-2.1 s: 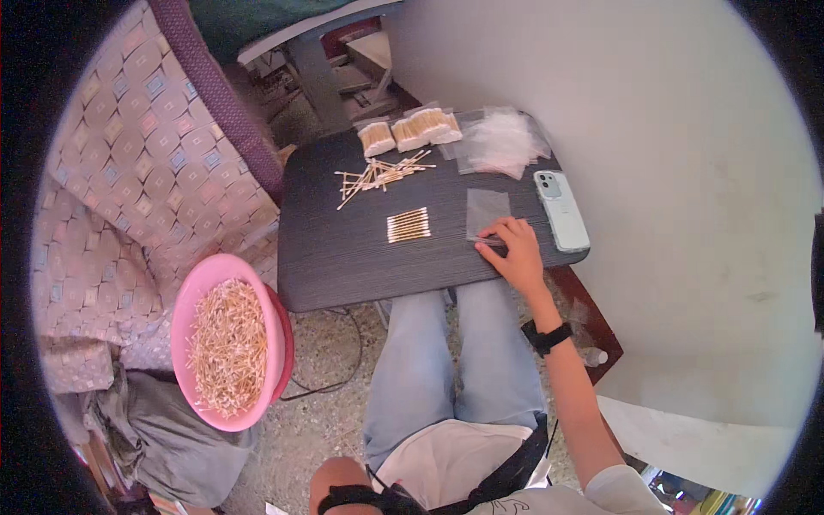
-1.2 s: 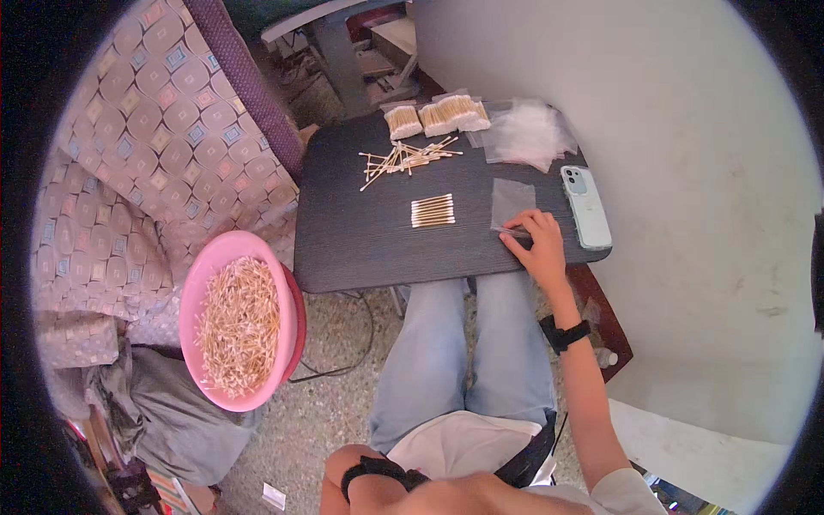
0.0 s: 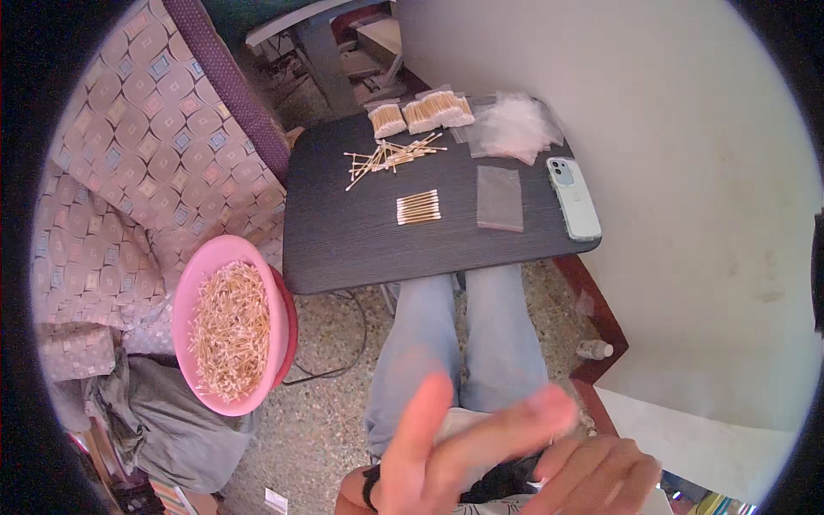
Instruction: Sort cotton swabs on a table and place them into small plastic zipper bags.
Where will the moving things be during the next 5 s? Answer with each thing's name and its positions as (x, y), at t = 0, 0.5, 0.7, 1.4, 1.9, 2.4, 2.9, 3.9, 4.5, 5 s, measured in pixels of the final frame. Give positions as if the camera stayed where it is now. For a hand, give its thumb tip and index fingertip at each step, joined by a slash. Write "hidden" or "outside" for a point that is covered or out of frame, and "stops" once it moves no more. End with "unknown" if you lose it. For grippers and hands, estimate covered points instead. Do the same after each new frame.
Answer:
small bunch of aligned cotton swabs: (418, 207) (418, 207) (418, 207) (418, 207) (418, 207) (418, 207) (418, 207) (418, 207) (412, 215) (417, 234)
left hand: (258, 482)/(331, 262) (366, 507)/(477, 401) (392, 487)/(469, 389) (490, 465)/(496, 385) (487, 315)/(476, 263) (475, 240)/(477, 227) (477, 228)/(472, 226) (423, 233)/(421, 207) (405, 226)/(411, 201) (403, 230)/(408, 209)
right hand: outside (518, 508)/(530, 458) (499, 502)/(504, 449) (467, 479)/(467, 413) (494, 323)/(498, 263) (501, 238)/(503, 230) (494, 231)/(506, 227) (497, 241)/(498, 209) (428, 225)/(418, 199) (423, 224)/(421, 217)

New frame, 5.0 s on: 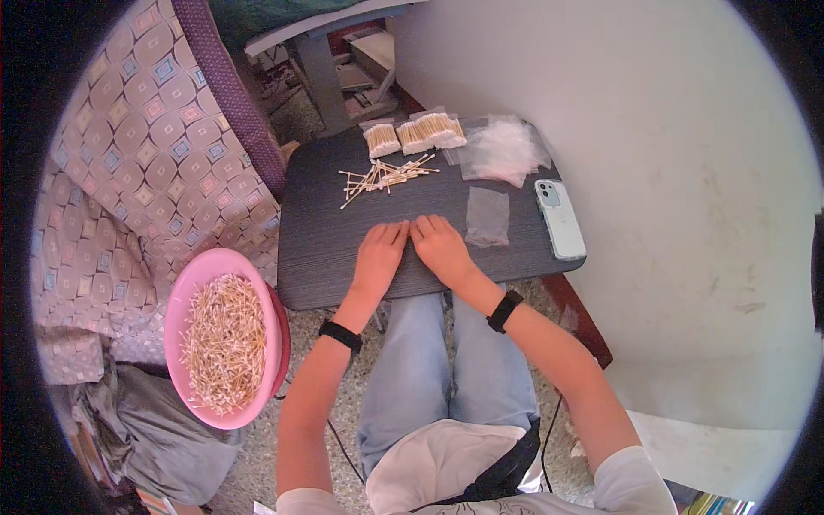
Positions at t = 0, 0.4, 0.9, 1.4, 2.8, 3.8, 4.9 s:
small clear plastic zipper bag: (488, 216) (488, 216) (488, 216) (488, 216) (493, 216) (471, 279) (454, 301)
small bunch of aligned cotton swabs: (416, 251) (421, 270) (429, 297) (453, 303) (486, 247) hidden (448, 322)
left hand: (400, 245)/(405, 224) (402, 240)/(401, 232) (420, 304)/(423, 291) (443, 264)/(464, 260) (476, 250)/(474, 245) (471, 287)/(471, 276) (465, 292)/(448, 285)
right hand: (419, 239)/(418, 232) (417, 236)/(418, 231) (438, 300)/(439, 310) (456, 306)/(450, 316) (487, 253)/(489, 262) (471, 287)/(462, 263) (463, 301)/(465, 308)

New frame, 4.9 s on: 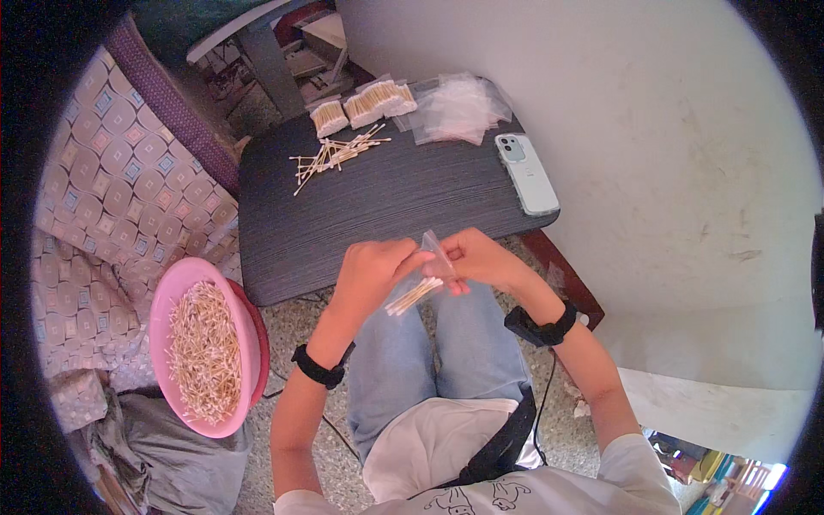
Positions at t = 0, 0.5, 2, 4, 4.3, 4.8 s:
small clear plastic zipper bag: (418, 273) (418, 271) (432, 244) (488, 178) stops
small bunch of aligned cotton swabs: (415, 296) (406, 289) (425, 266) (473, 172) stops
larger bunch of loose cotton swabs: (336, 153) (336, 153) (336, 153) (332, 174) (346, 204) (374, 205)
left hand: (427, 262)/(408, 257) (431, 263)/(411, 255) (403, 246)/(412, 258) (333, 211)/(301, 183) (354, 225)/(322, 185) (389, 227)/(370, 188)
right hand: (427, 272)/(431, 279) (435, 287)/(419, 277) (445, 260)/(433, 236) (353, 195)/(347, 165) (372, 222)/(354, 189) (383, 225)/(374, 186)

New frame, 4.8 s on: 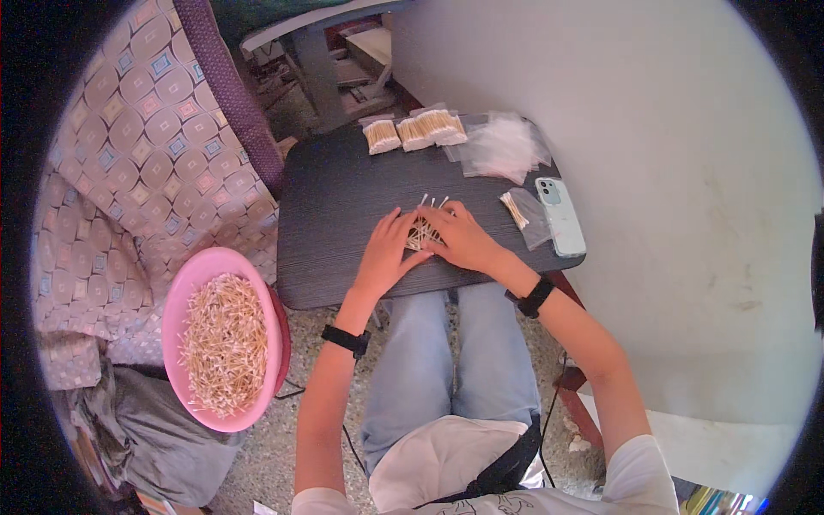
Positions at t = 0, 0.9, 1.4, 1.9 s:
left hand: (428, 251)/(415, 212) (412, 245)/(411, 219) (403, 241)/(412, 226) (412, 227)/(410, 220)
right hand: (422, 249)/(417, 209) (431, 240)/(425, 222) (430, 238)/(428, 224) (434, 229)/(433, 221)

